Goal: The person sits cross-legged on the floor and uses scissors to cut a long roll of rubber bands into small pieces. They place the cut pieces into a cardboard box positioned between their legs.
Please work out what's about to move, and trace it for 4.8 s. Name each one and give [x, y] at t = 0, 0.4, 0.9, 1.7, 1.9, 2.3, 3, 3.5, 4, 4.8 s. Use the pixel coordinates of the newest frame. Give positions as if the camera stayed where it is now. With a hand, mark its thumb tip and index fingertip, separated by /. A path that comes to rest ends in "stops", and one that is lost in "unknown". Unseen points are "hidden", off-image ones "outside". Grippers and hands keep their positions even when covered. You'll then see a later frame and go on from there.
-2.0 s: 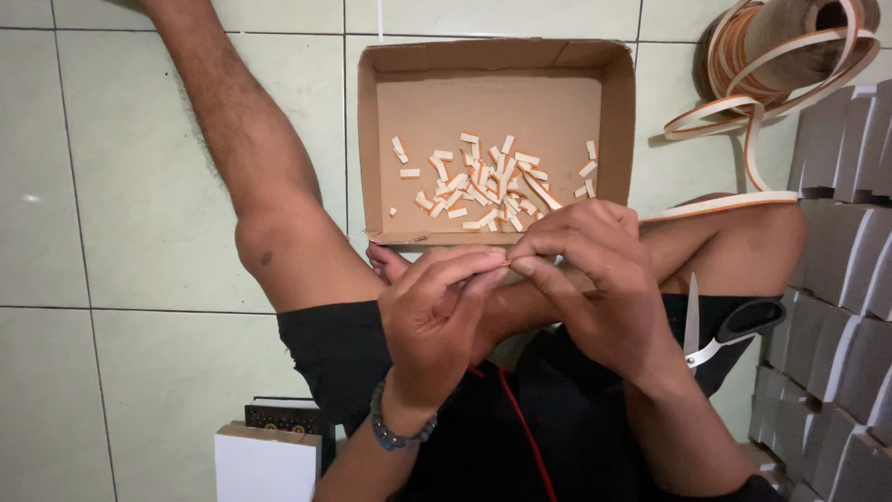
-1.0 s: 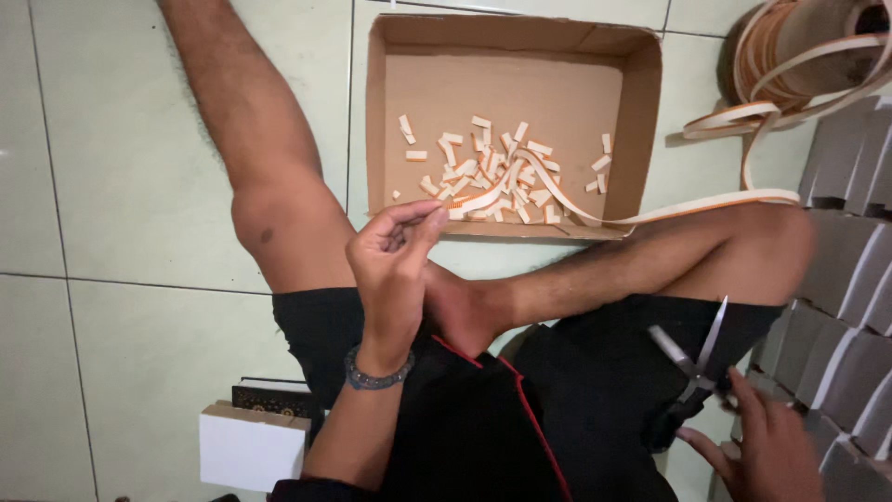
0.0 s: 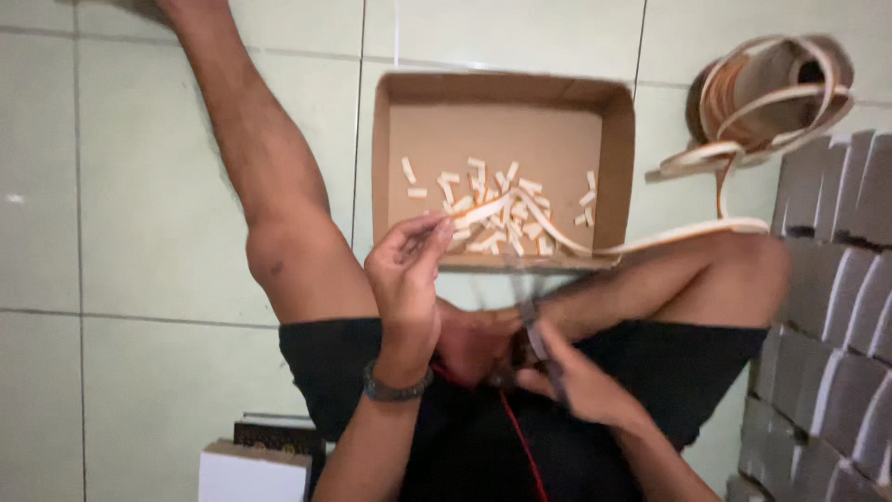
black-handled scissors: [530, 323] [495, 261] [495, 272] [494, 271] [496, 271] [498, 267] [569, 184] [558, 96] [542, 205] [563, 189]
long white and orange rubber strip: [585, 251] [589, 239] [578, 235] [570, 235] [570, 234] [570, 235] [552, 217] [554, 224] [558, 253] [621, 205]
left hand: [449, 227]/[442, 216] [472, 218]/[462, 210] [480, 219]/[470, 212] [472, 222]/[466, 216] [471, 223]/[466, 216] [476, 223]/[472, 217] [455, 222]/[423, 186] [462, 218]/[463, 211] [468, 215]/[462, 205] [480, 226]/[473, 207]
right hand: [524, 375]/[526, 355] [478, 300]/[475, 273] [476, 297]/[473, 270] [477, 296]/[476, 278] [480, 293]/[477, 276] [482, 292]/[481, 276] [544, 209]/[542, 176] [533, 127]/[553, 91] [534, 240]/[531, 202] [507, 229]/[531, 184]

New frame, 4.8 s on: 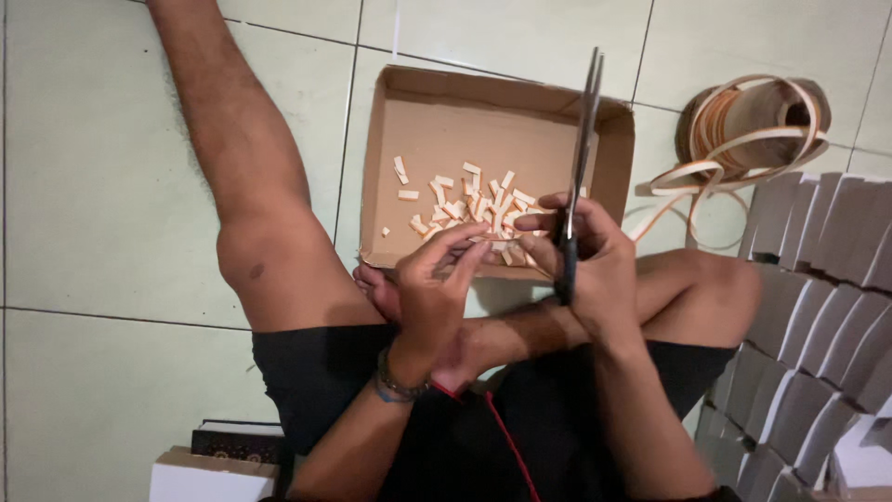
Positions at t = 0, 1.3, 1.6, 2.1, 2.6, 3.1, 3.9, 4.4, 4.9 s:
black-handled scissors: [573, 209] [550, 248] [560, 246] [560, 245] [536, 246] [588, 274] [493, 314] [490, 290] [480, 290]
long white and orange rubber strip: [634, 234] [612, 231] [613, 233] [617, 236] [612, 238] [547, 267] [578, 224] [573, 224] [564, 222]
left hand: [487, 242]/[482, 221] [500, 254]/[501, 243] [498, 257]/[499, 248] [502, 262]/[503, 252] [502, 270]/[513, 262] [480, 251]/[488, 245] [466, 252]/[471, 246] [469, 257]/[476, 251] [462, 256]/[465, 249]
right hand: [514, 247]/[542, 202] [503, 262]/[526, 239] [506, 259]/[536, 228] [509, 271]/[533, 238] [510, 275]/[526, 240] [521, 307]/[542, 268] [482, 356]/[476, 321] [475, 341]/[468, 298] [470, 328]/[464, 299]

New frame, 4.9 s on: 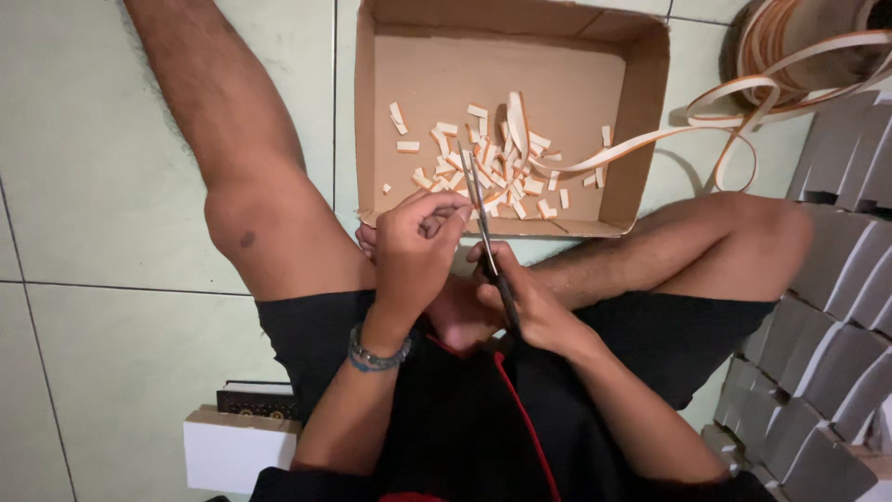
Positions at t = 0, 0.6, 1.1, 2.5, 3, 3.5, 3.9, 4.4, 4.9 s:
black-handled scissors: [488, 248] [485, 248] [487, 248] [556, 84] [603, 106] [601, 147] [654, 110] [554, 146] [546, 183]
long white and orange rubber strip: [578, 167] [581, 165] [584, 165] [559, 189] [578, 213] [595, 240] [590, 222] [674, 226] [677, 202]
left hand: [464, 212]/[468, 205] [460, 205]/[467, 199] [464, 206]/[469, 200] [454, 184]/[439, 162] [459, 183]/[422, 126] [455, 182]/[446, 145] [456, 182]/[461, 174] [509, 187]/[508, 155] [521, 215]/[522, 163]
right hand: [478, 289]/[471, 259] [474, 274]/[468, 257] [474, 270]/[468, 254] [556, 117]/[565, 83] [563, 148]/[592, 114] [573, 191]/[585, 155] [623, 165]/[648, 108] [512, 191]/[538, 141] [532, 220]/[534, 176]

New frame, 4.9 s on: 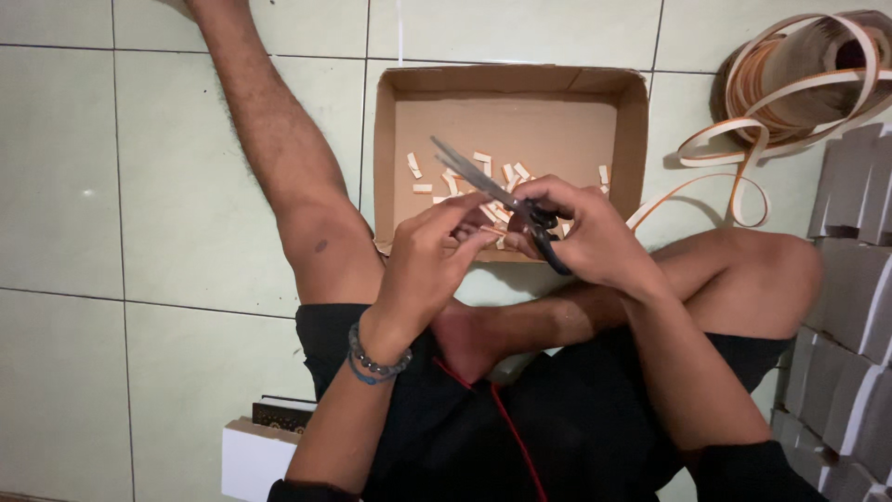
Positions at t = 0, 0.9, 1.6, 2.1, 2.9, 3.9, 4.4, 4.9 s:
black-handled scissors: [519, 208] [543, 202] [544, 197] [537, 201] [531, 311] [493, 270] stops
long white and orange rubber strip: [634, 220] [630, 216] [629, 218] [626, 219] [591, 230] [597, 221] [599, 223] [601, 214]
left hand: [496, 235]/[493, 190] [493, 229]/[496, 221] [494, 228]/[497, 220] [495, 229]/[500, 225] [467, 214]/[467, 207] [478, 222]/[471, 211] stops
right hand: [509, 241]/[507, 202] [502, 242]/[514, 196] [500, 239]/[514, 192] [504, 241]/[517, 201] [539, 370]/[522, 300] [477, 311]/[462, 278] [483, 311]/[466, 277] [474, 310]/[465, 280]

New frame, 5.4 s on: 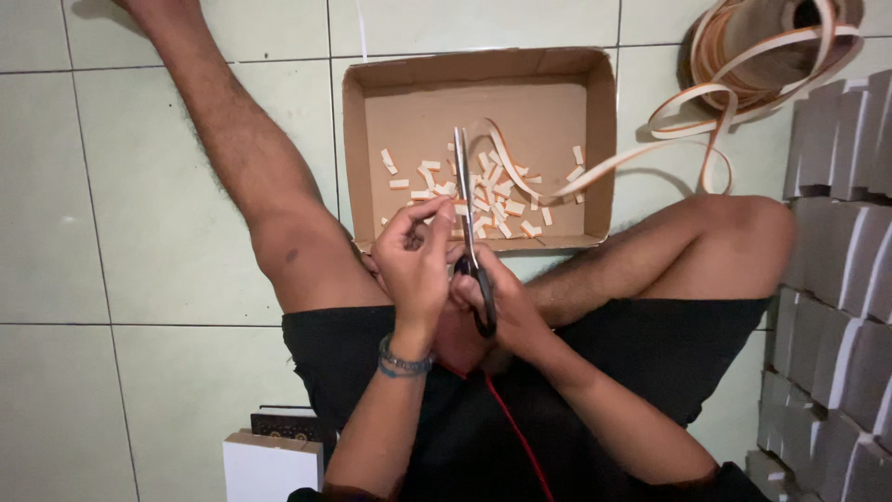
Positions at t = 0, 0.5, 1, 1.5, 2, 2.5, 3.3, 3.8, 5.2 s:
black-handled scissors: [470, 244] [522, 172] [444, 109] [512, 50] [503, 145] [505, 193] [732, 322] [735, 313] [735, 313]
long white and orange rubber strip: [574, 187] [566, 180] [567, 175] [595, 199] [608, 289] [553, 300] [528, 289] [570, 265] [571, 245]
left hand: [450, 206]/[443, 196] [437, 204]/[386, 168] [380, 276]/[378, 264] [379, 267]/[374, 257] [451, 220]/[443, 203] [432, 212]/[424, 202] [387, 185]/[384, 179] [422, 214]/[417, 204] [453, 215]/[445, 209]
right hand: [454, 278]/[446, 258] [482, 190]/[496, 175] [459, 142]/[462, 109] [504, 107]/[518, 58] [507, 206]/[497, 158] [500, 223]/[502, 175] [726, 367]/[775, 318] [459, 220]/[447, 191] [460, 218]/[456, 204]

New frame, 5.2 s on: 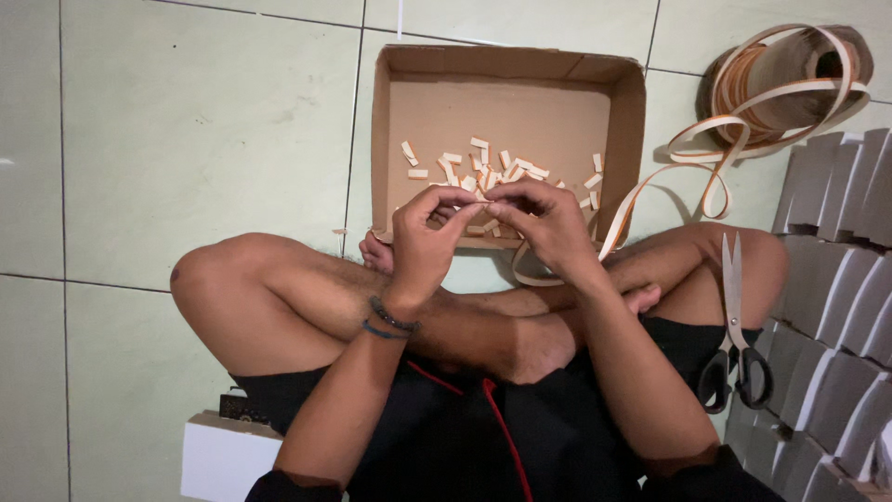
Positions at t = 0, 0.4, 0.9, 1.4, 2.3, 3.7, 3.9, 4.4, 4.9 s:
black-handled scissors: [734, 332] [734, 332] [734, 332] [734, 332] [734, 332] [565, 314] [505, 311] [475, 233] [475, 227]
long white and orange rubber strip: [608, 248] [606, 249] [606, 248] [604, 250] [604, 250] [576, 279] [570, 276] [570, 248] [582, 204]
left hand: [482, 205]/[475, 198] [479, 203]/[480, 195] [480, 204]/[483, 197] [480, 205]/[481, 197] [487, 208]/[484, 198] [453, 195]/[453, 188] [439, 190]/[439, 185] [444, 178]/[442, 171] [456, 183]/[454, 177]
right hand: [488, 210]/[486, 195] [492, 204]/[491, 192] [492, 212]/[491, 194] [490, 207]/[490, 202] [494, 205]/[494, 200] [569, 391]/[562, 312] [492, 359]/[477, 331] [451, 259]/[448, 242] [458, 253]/[453, 234]

